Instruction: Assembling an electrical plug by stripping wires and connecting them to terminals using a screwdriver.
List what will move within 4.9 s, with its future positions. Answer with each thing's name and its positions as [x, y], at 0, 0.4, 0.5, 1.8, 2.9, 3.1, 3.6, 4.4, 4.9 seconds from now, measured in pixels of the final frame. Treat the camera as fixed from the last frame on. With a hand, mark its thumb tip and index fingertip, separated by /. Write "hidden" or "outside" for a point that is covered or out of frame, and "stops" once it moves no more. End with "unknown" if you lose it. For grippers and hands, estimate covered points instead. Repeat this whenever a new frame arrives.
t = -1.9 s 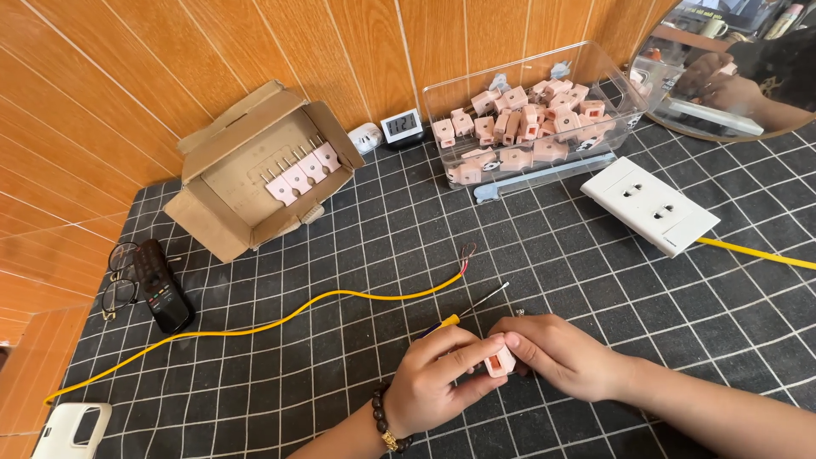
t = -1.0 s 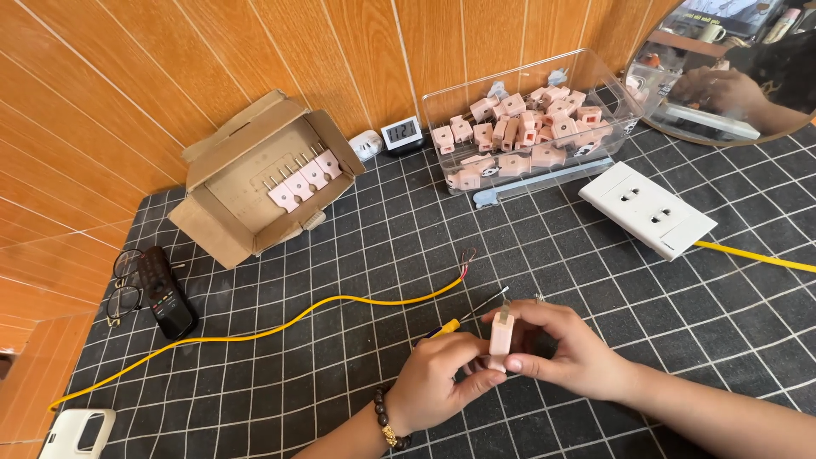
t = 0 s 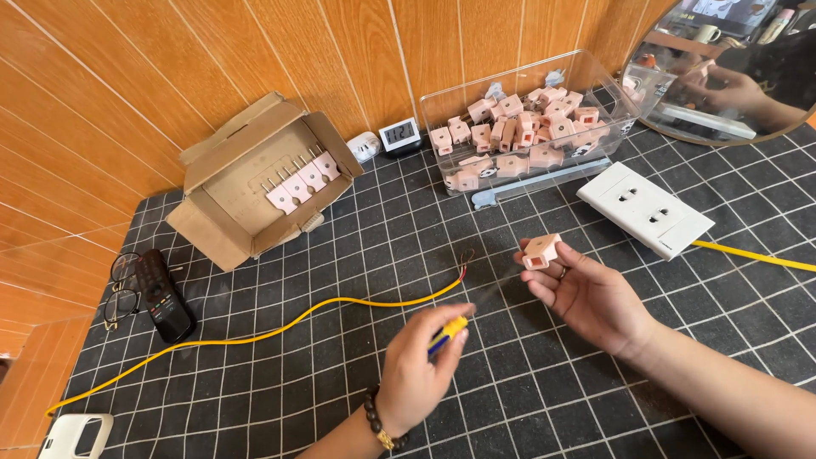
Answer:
pink two-pin plug: [541, 251] [540, 256] [540, 256] [534, 274] [538, 267] [549, 255] [510, 313] hidden hidden
left hand: [464, 335]/[463, 309] [465, 334]/[467, 311] [465, 335]/[465, 307] [472, 340]/[471, 313] [456, 312]/[492, 331] [472, 338]/[477, 312] [483, 335]/[474, 298] [271, 204]/[257, 205] [256, 204]/[241, 172]
right hand: [560, 245]/[526, 245] [557, 253]/[519, 246] [553, 258]/[520, 244] [549, 281]/[522, 257] [558, 281]/[536, 239] [565, 266]/[549, 232] [517, 335]/[504, 276] [506, 348]/[489, 324] [507, 350]/[488, 332]

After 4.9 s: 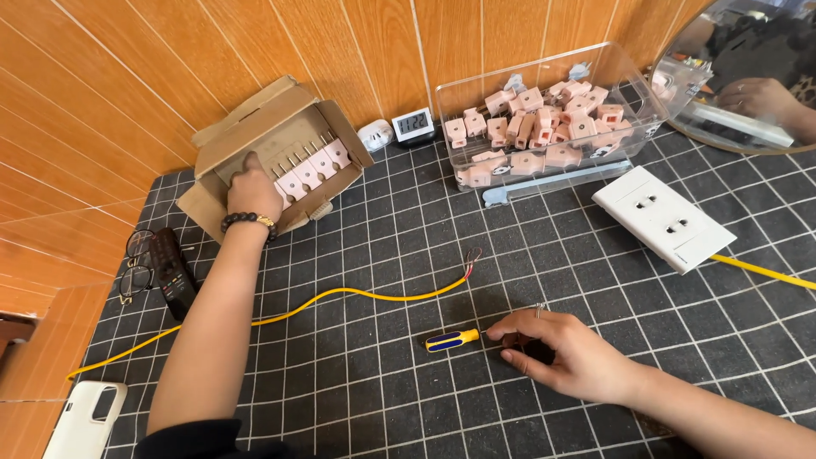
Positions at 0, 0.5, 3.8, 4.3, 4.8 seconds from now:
yellow and blue screwdriver: [469, 335] [469, 335] [469, 335] [442, 251] [463, 291]
pink two-pin plug: hidden hidden [545, 274] [558, 256] [551, 258]
left hand: [265, 192]/[251, 159] [378, 161]/[386, 167] unknown
right hand: [506, 358]/[488, 338] [505, 367]/[491, 348] [562, 265]/[520, 253] [578, 248]/[538, 239] [568, 255]/[531, 238]

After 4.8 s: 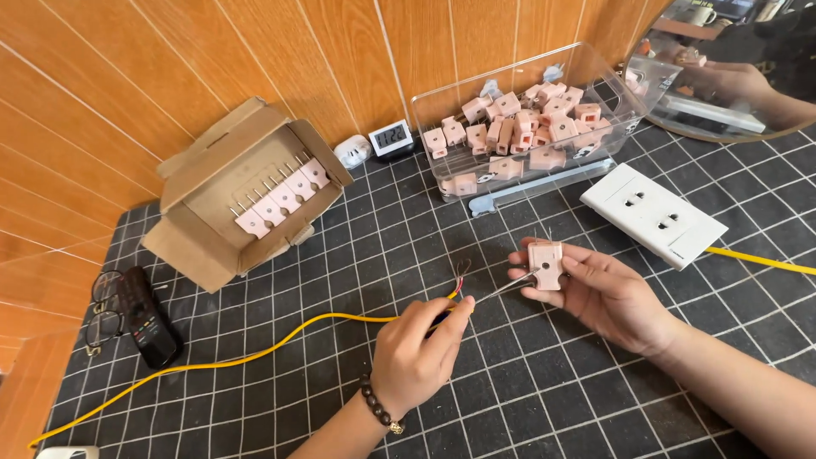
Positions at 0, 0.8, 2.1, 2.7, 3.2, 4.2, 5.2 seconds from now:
yellow and blue screwdriver: [456, 309] [471, 323] [468, 325] [457, 327] [463, 318] [458, 316] [456, 307]
left hand: [458, 317]/[471, 300] [466, 326]/[488, 322] [467, 341]/[464, 314] [462, 331]/[472, 315] [456, 308]/[475, 315] [445, 308]/[460, 304] [448, 306]/[459, 293]
right hand: [564, 261]/[523, 245] [559, 290]/[536, 249] [578, 262]/[531, 240] [565, 273]/[527, 252] [553, 298]/[532, 253] [543, 289]/[532, 250] [540, 287]/[529, 257]

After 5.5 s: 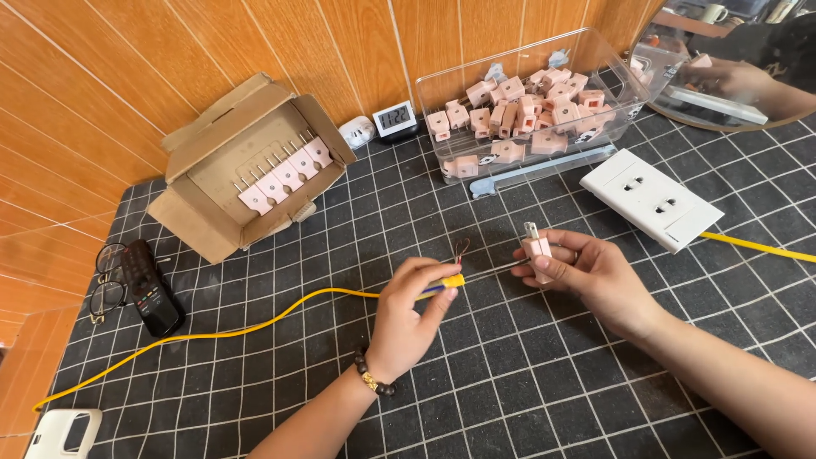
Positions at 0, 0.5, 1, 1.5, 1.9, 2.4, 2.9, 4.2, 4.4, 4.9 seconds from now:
right hand: [535, 263]/[525, 239] [533, 266]/[522, 242] [534, 265]/[523, 242] [533, 266]/[523, 245] [534, 265]/[524, 244] [531, 267]/[523, 246] [533, 267]/[525, 247] [533, 268]/[535, 251] [531, 263]/[538, 247] [528, 281]/[528, 254]

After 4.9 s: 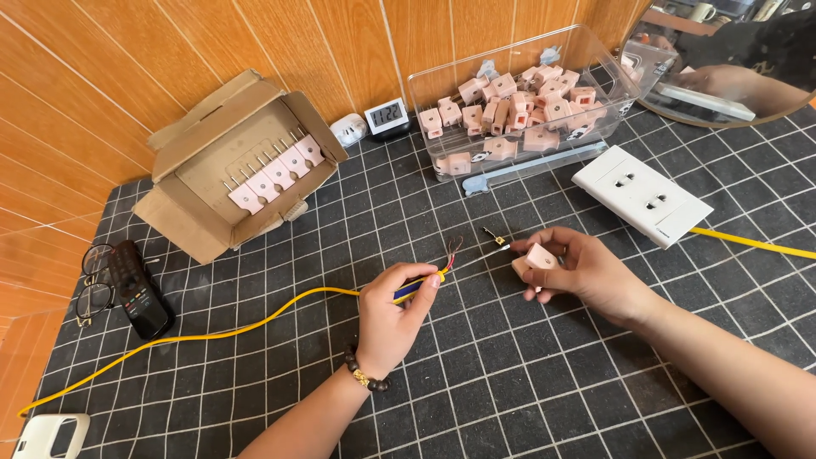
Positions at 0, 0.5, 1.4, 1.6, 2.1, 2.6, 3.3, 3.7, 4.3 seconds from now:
pink two-pin plug: [537, 261] [571, 227] [562, 232] [559, 235] hidden hidden [577, 218] stops
pink plug casing half: hidden hidden [526, 253] [526, 253] [527, 253] [540, 230] stops
metal plug pin with brass terminal: hidden [529, 265] [529, 265] [529, 265] [529, 265] [529, 265] [517, 259] [510, 257] hidden
right hand: [521, 278]/[521, 251] [565, 245]/[557, 210] [561, 216]/[558, 222] [562, 219]/[563, 214] [526, 275]/[520, 248] [552, 247]/[546, 232] [538, 269]/[532, 262] [533, 269]/[523, 256] [525, 277]/[524, 268]

